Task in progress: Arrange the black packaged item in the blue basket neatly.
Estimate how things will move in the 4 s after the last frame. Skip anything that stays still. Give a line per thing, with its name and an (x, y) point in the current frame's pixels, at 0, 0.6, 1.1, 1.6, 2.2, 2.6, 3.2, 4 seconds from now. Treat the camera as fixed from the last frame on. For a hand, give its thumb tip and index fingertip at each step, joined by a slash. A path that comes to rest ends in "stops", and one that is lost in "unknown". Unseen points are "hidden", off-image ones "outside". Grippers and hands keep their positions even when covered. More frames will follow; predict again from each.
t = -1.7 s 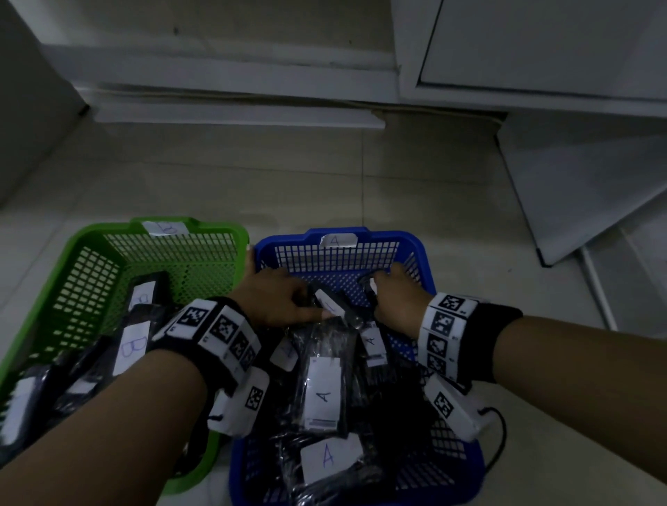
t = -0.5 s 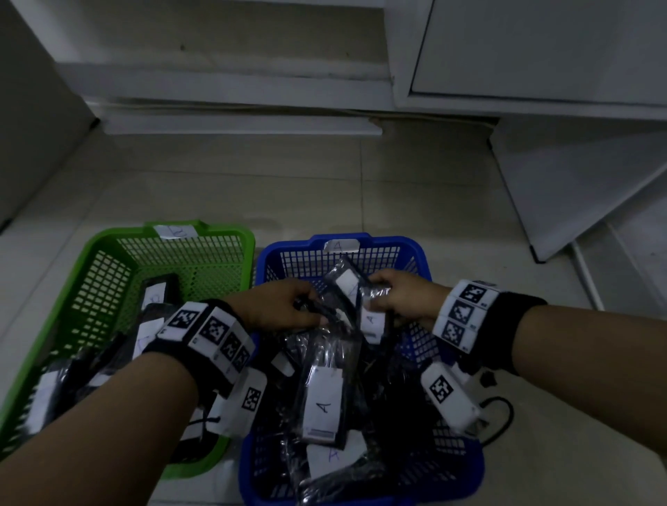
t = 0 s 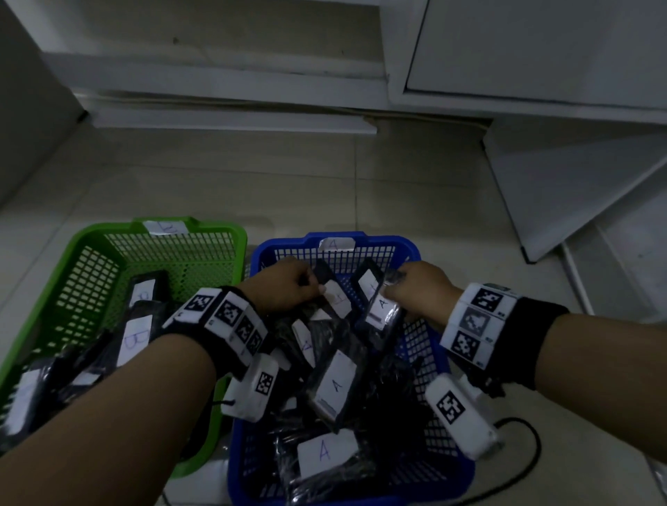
black packet with A label: (382, 309) (373, 296) (371, 301) (386, 318) (376, 317) (371, 303) (382, 310) (401, 308)
black packet with A label: (336, 297) (347, 294) (350, 299) (352, 305) (350, 303) (340, 308) (352, 304) (361, 305)
left hand: (327, 287)/(315, 293) (348, 301)/(338, 292) (348, 300)/(346, 296) (351, 303)/(363, 292) (346, 307)/(353, 284) (333, 302)/(344, 288) (346, 301)/(342, 290) (359, 309)/(358, 295)
right hand: (385, 293)/(396, 302) (372, 286)/(354, 263) (367, 336)/(372, 286) (392, 349)/(378, 284) (386, 344)/(368, 288) (378, 339)/(367, 294) (387, 338)/(376, 287) (399, 346)/(383, 281)

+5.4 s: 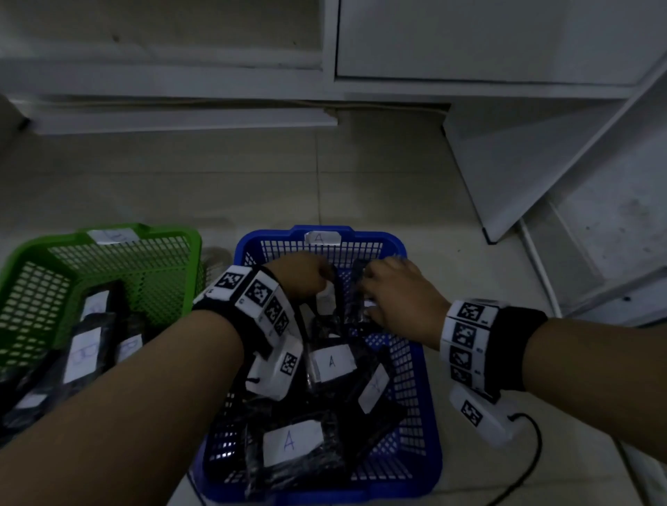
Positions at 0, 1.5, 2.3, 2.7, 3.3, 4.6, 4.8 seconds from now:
black packet with A label: (333, 362) (333, 362) (333, 362) (333, 362) (277, 364) (285, 358) (285, 358)
black packet with A label: (325, 298) (292, 275) (266, 289) (310, 288) (303, 295) stops
black packet with A label: hidden (266, 289) (228, 299) (259, 291) (256, 300) (256, 300) (278, 303)
left hand: (322, 282)/(323, 283) (282, 265)/(285, 249) (247, 269)/(242, 249) (282, 266)/(288, 257) (285, 382)/(304, 324) (301, 275)/(301, 247) (286, 330)/(306, 280)
right hand: (360, 316)/(352, 297) (309, 283)/(316, 273) (285, 290)/(291, 275) (334, 335)/(317, 308) (318, 387)/(316, 333) (372, 316)/(347, 282) (372, 315)/(352, 287)

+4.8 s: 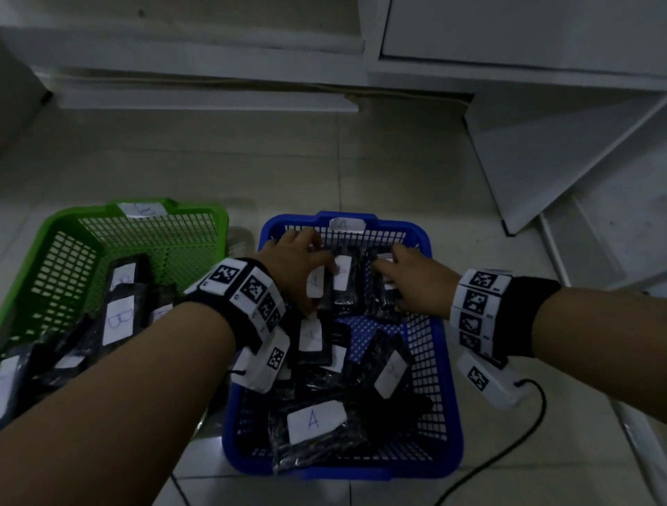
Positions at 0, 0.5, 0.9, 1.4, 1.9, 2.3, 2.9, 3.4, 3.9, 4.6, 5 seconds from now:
black packet with A label: (311, 337) (313, 338) (309, 337) (333, 347) (337, 260) (347, 270) (345, 266) (347, 272) stops
black packet with A label: (316, 281) (292, 279) stops
black packet with A label: (390, 373) (390, 373) (390, 373) (390, 373) (390, 373) (390, 373) (390, 373) (382, 379) (358, 340) (367, 329) (359, 347)
left hand: (312, 311)/(331, 264) (282, 341)/(291, 307) (291, 366)/(290, 307) (284, 329)/(289, 298) (289, 319)/(290, 297) (300, 314)/(310, 295) (305, 329)/(289, 299) (312, 372)/(312, 323) (304, 360)/(323, 339) (313, 360)/(328, 354) (307, 373)/(326, 354)
right hand: (395, 300)/(376, 272) (318, 338)/(337, 337) (314, 354)/(318, 347) (353, 345)/(352, 350) (350, 254)/(331, 227) (360, 277)/(357, 276) (345, 299)/(338, 262) (390, 379)/(354, 350) (362, 335)/(359, 317) (374, 315)/(368, 304) (369, 360)/(359, 323)

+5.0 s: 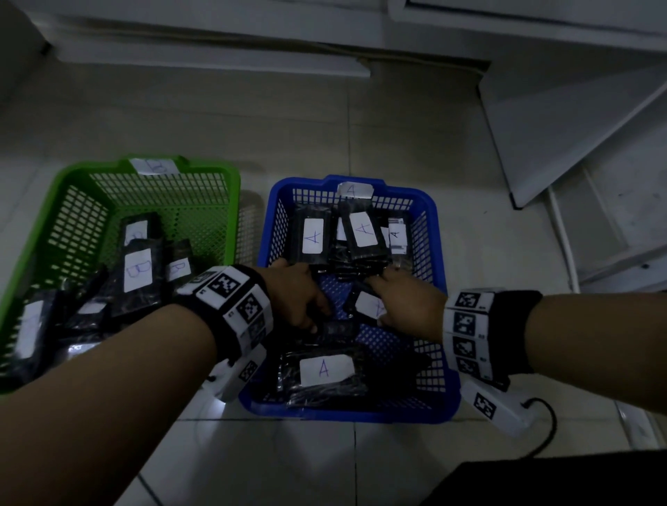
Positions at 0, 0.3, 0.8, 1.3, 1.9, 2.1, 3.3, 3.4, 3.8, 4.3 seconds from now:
black packet with A label: (326, 372) (326, 372) (326, 372) (311, 358) (315, 271) (305, 264) (329, 284) (330, 300) (363, 303) (359, 300)
black packet with A label: (369, 306) (361, 303) (391, 234) (405, 232) stops
black packet with A label: hidden hidden hidden (381, 325) (367, 299) (353, 299) hidden hidden (323, 289) (316, 286)
left hand: (318, 328)/(336, 312) (321, 315)/(334, 308) (314, 305)/(327, 302) (322, 371)/(326, 356) (339, 266)/(340, 243) (329, 258)/(326, 238) (323, 261)/(309, 251) (323, 281)/(310, 263) (302, 353)/(305, 314) (289, 284)/(300, 257)
right hand: (377, 319)/(368, 286) (367, 320)/(361, 290) (375, 265)/(373, 240) (396, 317)/(380, 298) (374, 299)/(377, 279) (378, 301)/(369, 290) (335, 254)/(334, 269) (335, 271)/(337, 270) (353, 285)/(352, 267) (360, 293)/(356, 272)

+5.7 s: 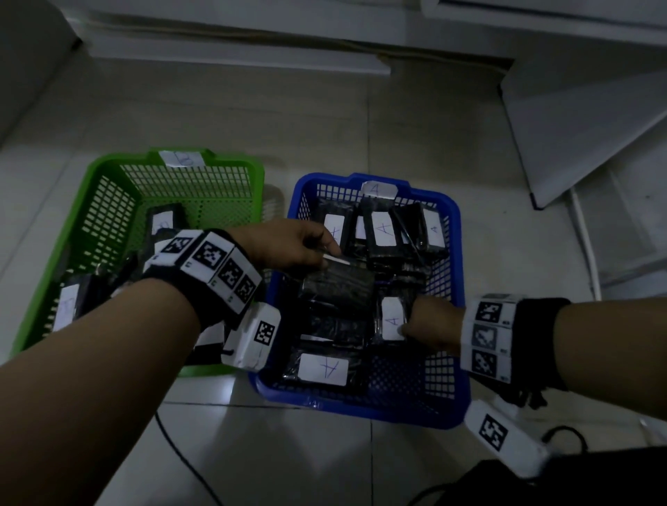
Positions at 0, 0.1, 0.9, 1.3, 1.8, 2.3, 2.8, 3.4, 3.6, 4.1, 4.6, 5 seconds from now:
black packet with A label: (340, 283) (343, 285) (348, 280) (359, 284) (349, 276) (347, 276) (349, 275) (349, 275) (348, 276) (351, 274) (381, 291) (393, 297)
black packet with A label: hidden hidden (409, 340) (409, 354) (392, 351) (393, 353) (389, 357) (395, 375) stops
left hand: (327, 265)/(339, 258) (333, 270)/(343, 261) (349, 277)/(350, 262) (356, 278)/(363, 271) (342, 267)/(347, 260) (342, 266)/(348, 260) (343, 268)/(349, 262) (341, 268)/(346, 261) (342, 268)/(347, 260) (336, 266)/(349, 259) (356, 284)/(367, 268) (347, 244)/(344, 242)
right hand: (400, 330)/(406, 329) (395, 328)/(405, 325) (417, 320)/(401, 319) (420, 335)/(395, 319) (403, 327)/(383, 313) (414, 338)/(401, 336) (395, 354)/(374, 324) (405, 339)/(402, 343) (401, 341)/(397, 341) (401, 332)/(388, 317) (395, 289)/(396, 277) (402, 301)/(394, 287)

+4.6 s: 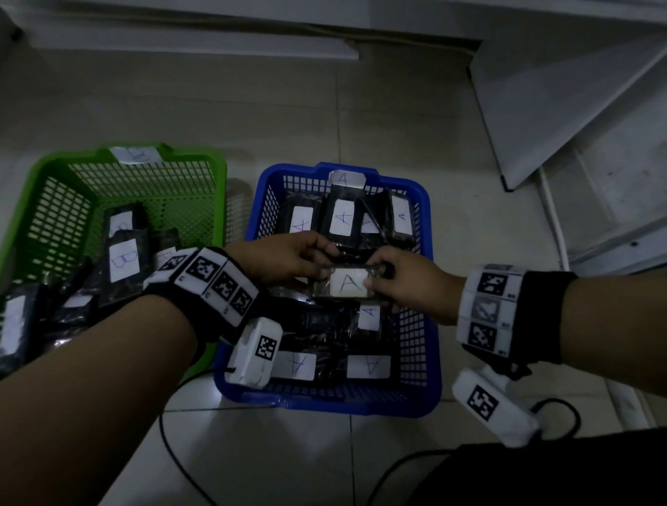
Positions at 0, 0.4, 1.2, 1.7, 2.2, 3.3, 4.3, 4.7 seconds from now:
black packet with A label: (342, 219) (342, 219) (306, 253) (304, 294) hidden (300, 279) stops
black packet with A label: (400, 217) (400, 217) (372, 222) (359, 238) (355, 323) (294, 312) (298, 318) (298, 318)
black packet with A label: (349, 283) (362, 288) (365, 283) stops
left hand: (326, 276)/(338, 260) (316, 236)/(313, 235) (286, 233)/(293, 224) (295, 311)/(305, 265) (302, 307)/(308, 302) (265, 274)/(277, 279) (297, 293)/(312, 286) (308, 243)/(315, 229)
right hand: (366, 280)/(367, 267) (374, 291)/(366, 277) (361, 241)/(369, 201) (364, 253)/(354, 226) (364, 309)/(360, 285) (305, 338)/(305, 306) (371, 303)/(365, 287) (344, 258)/(327, 217)

